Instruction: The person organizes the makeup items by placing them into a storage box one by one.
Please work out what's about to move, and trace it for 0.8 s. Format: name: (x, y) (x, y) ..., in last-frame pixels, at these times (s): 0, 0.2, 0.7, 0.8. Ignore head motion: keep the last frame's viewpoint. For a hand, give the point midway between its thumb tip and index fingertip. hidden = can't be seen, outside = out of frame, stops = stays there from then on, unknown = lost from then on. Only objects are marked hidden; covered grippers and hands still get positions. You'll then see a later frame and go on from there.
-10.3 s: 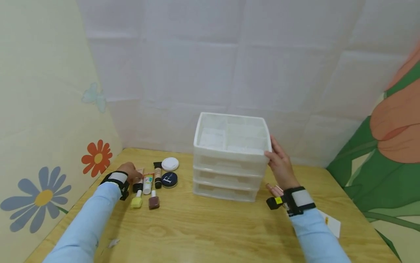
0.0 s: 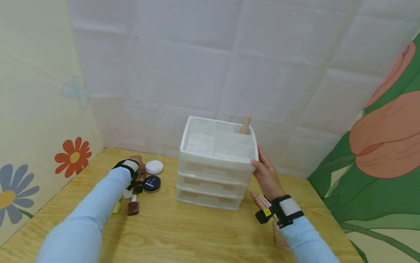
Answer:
slim beige and black foundation tube: (140, 180) (140, 180) (138, 174) (137, 171)

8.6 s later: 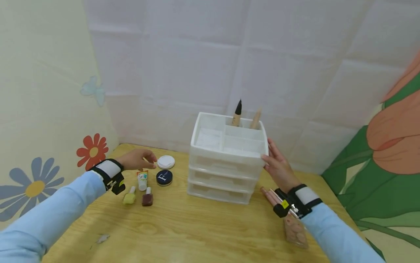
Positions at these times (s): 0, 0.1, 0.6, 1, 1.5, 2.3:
white tube with colorful orange print: (142, 180) (142, 180) (142, 180) (143, 182) (143, 182) (142, 170)

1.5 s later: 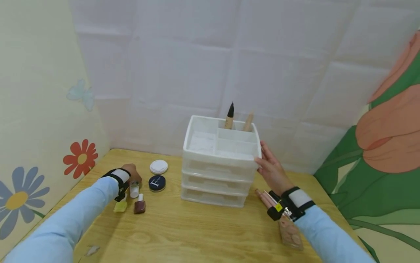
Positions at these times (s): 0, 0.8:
white tube with colorful orange print: (135, 188) (133, 176)
left hand: (146, 180) (145, 167)

